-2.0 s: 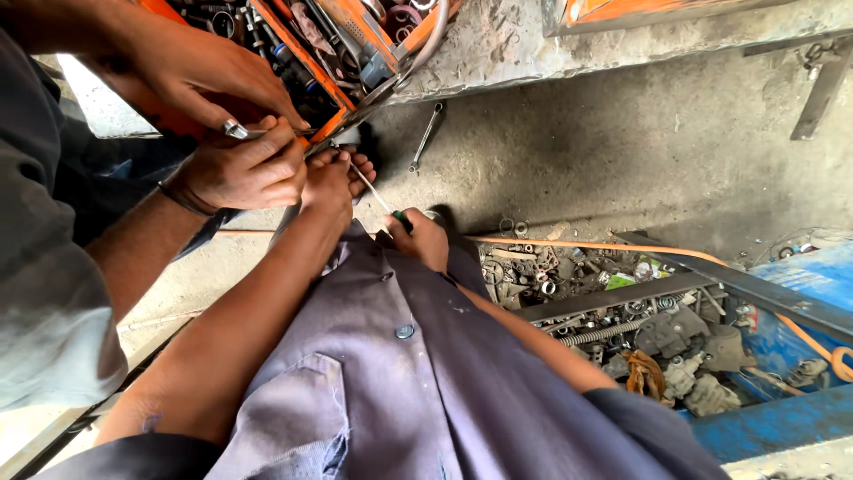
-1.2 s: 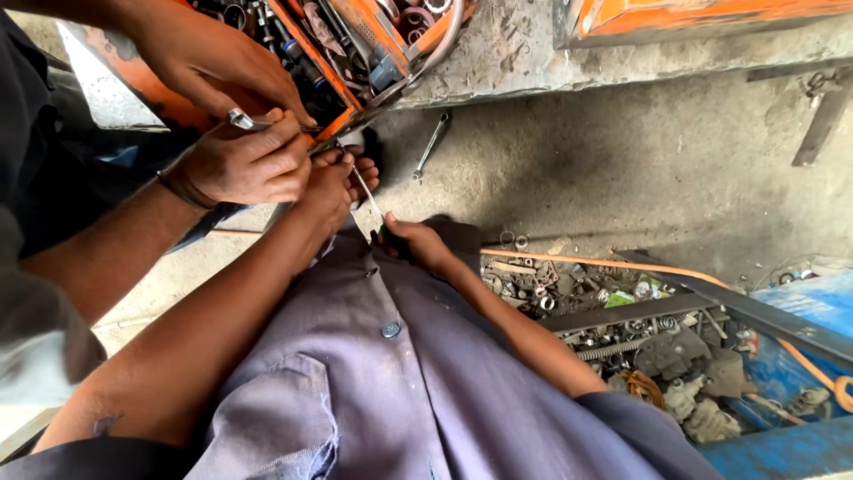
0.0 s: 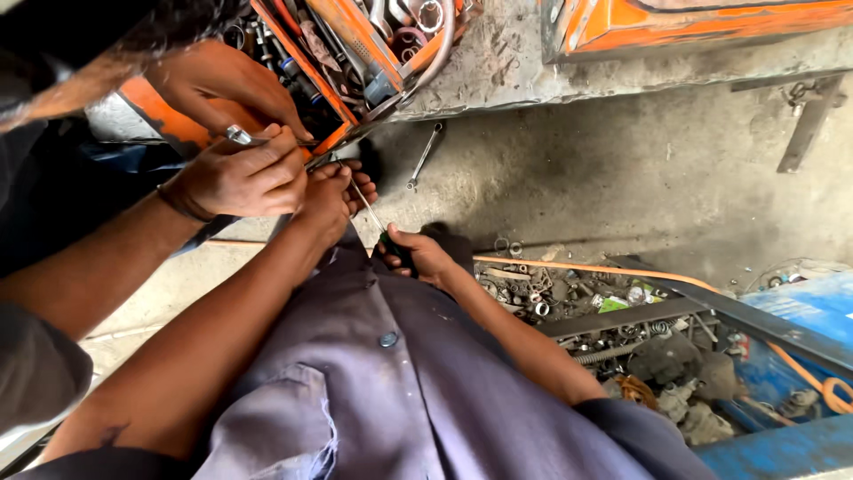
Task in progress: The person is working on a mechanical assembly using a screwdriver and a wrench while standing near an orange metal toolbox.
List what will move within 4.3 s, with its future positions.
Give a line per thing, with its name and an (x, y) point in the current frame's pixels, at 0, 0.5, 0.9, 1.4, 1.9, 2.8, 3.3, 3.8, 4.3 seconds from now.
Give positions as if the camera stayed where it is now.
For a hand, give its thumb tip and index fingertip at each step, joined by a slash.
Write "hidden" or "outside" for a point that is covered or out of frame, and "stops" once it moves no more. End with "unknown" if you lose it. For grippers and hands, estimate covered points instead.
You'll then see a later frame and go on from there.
right hand: (390, 225)/(388, 251) (392, 224)/(384, 249) (381, 231)/(394, 245) (370, 233)/(387, 243) (371, 234)/(388, 239) (382, 225)/(372, 252) (385, 224)/(379, 249) (374, 227)/(369, 255) (370, 232)/(374, 250)

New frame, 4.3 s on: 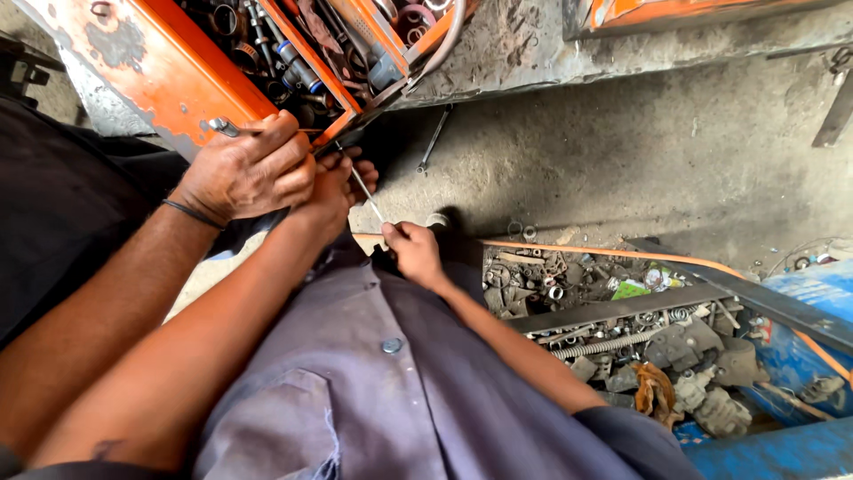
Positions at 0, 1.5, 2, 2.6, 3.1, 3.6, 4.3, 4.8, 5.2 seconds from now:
right hand: (380, 227)/(385, 245) (388, 229)/(405, 234) (382, 230)/(401, 235) (388, 225)/(404, 230) (377, 226)/(396, 233) (386, 220)/(388, 236) (380, 226)/(399, 236) (377, 225)/(397, 236) (381, 225)/(378, 254)

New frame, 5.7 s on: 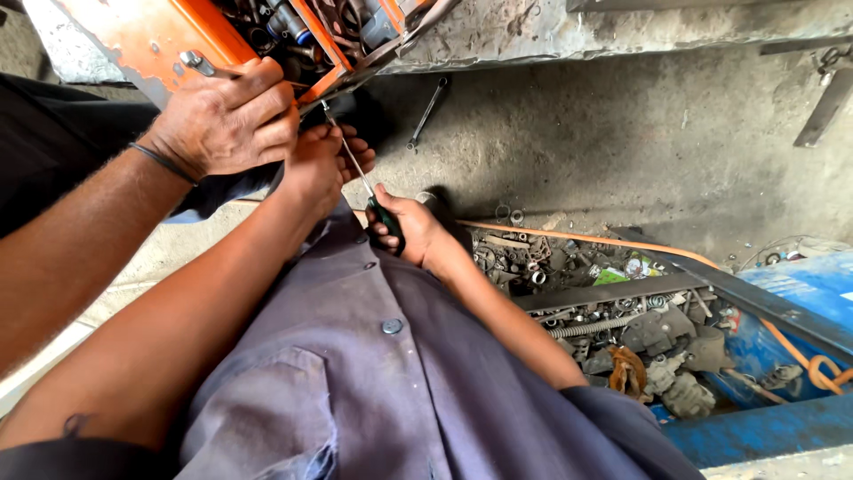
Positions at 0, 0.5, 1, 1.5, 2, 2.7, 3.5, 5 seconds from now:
green and black handled screwdriver: (369, 191) (364, 192) (368, 191) (374, 189) (380, 183) (376, 189) (375, 184) (380, 174)
left hand: (336, 129)/(350, 131) (338, 121)/(345, 123) (335, 118)/(343, 118) (340, 121)/(346, 123) (336, 114)/(339, 117) stops
right hand: (379, 183)/(373, 210) (373, 191)/(365, 215) (368, 193)/(371, 215) (375, 188)/(383, 209) (378, 186)/(396, 198) (376, 191)/(380, 211) (381, 178)/(379, 201) (372, 190)/(398, 193)

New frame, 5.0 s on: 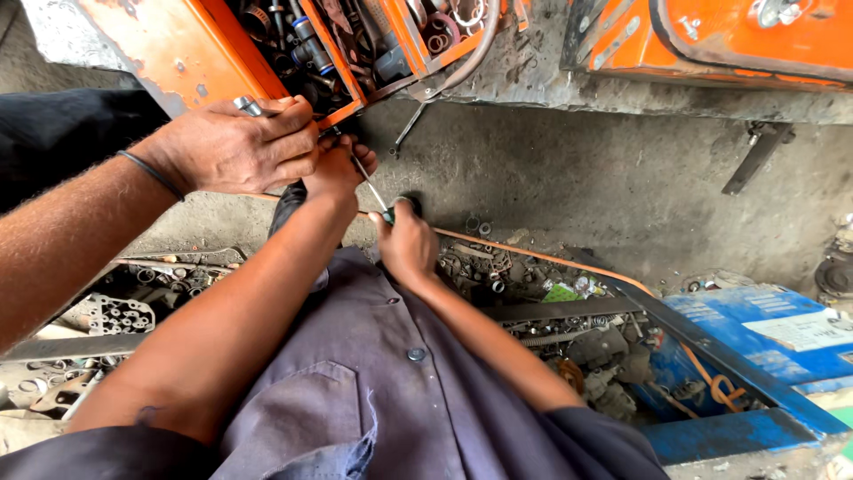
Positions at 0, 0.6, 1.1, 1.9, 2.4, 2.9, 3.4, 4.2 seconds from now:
left hand: (347, 140)/(349, 145) (361, 162)/(368, 166) (357, 156)/(361, 163) (346, 145)/(355, 148) (349, 143)/(349, 146) (344, 138)/(345, 140) (356, 170)/(366, 176) (362, 167)/(369, 176)
right hand: (372, 218)/(395, 221) (379, 219)/(396, 218) (374, 217)/(375, 230) (384, 205)/(404, 216) (375, 215)/(391, 224) (375, 211)/(366, 238) (365, 211)/(380, 218) (380, 207)/(376, 233)

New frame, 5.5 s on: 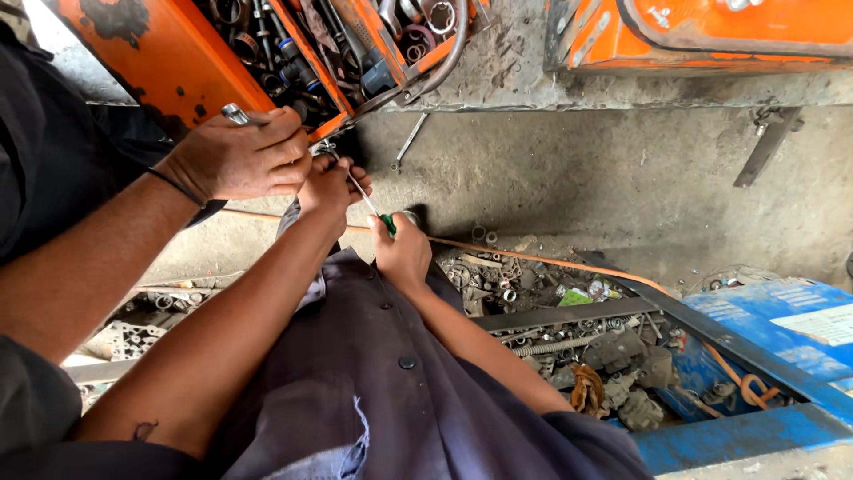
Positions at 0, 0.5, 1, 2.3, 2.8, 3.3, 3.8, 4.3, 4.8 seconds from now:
left hand: (345, 162)/(350, 168) (343, 159)/(346, 165) (339, 149)/(343, 157) (341, 164)/(350, 164) (343, 165)/(352, 165) (337, 162)/(342, 152) stops
right hand: (369, 220)/(386, 234) (372, 218)/(371, 245) (378, 216)/(372, 242) (373, 216)/(390, 222) (378, 221)/(393, 225) (374, 234)/(386, 234) (376, 222)/(388, 230) (371, 214)/(380, 234) (373, 211)/(379, 235)

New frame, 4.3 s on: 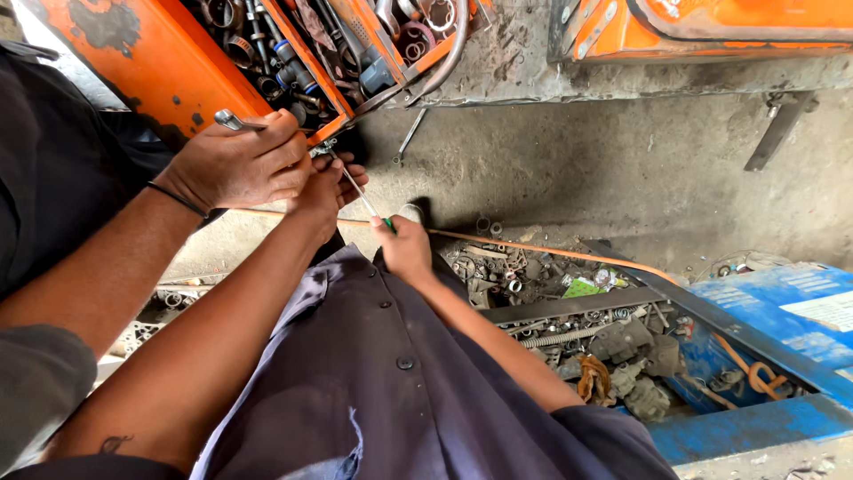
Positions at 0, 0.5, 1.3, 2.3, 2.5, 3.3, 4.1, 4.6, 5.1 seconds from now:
green and black handled screwdriver: (378, 215) (373, 213) (375, 216) (363, 221) stops
right hand: (372, 218)/(382, 237) (375, 216)/(381, 239) (370, 220)/(388, 236) (372, 212)/(365, 241) (374, 218)/(373, 243) (372, 222)/(367, 245) (362, 222)/(369, 240) (356, 234)/(361, 253) (362, 233)/(378, 247)

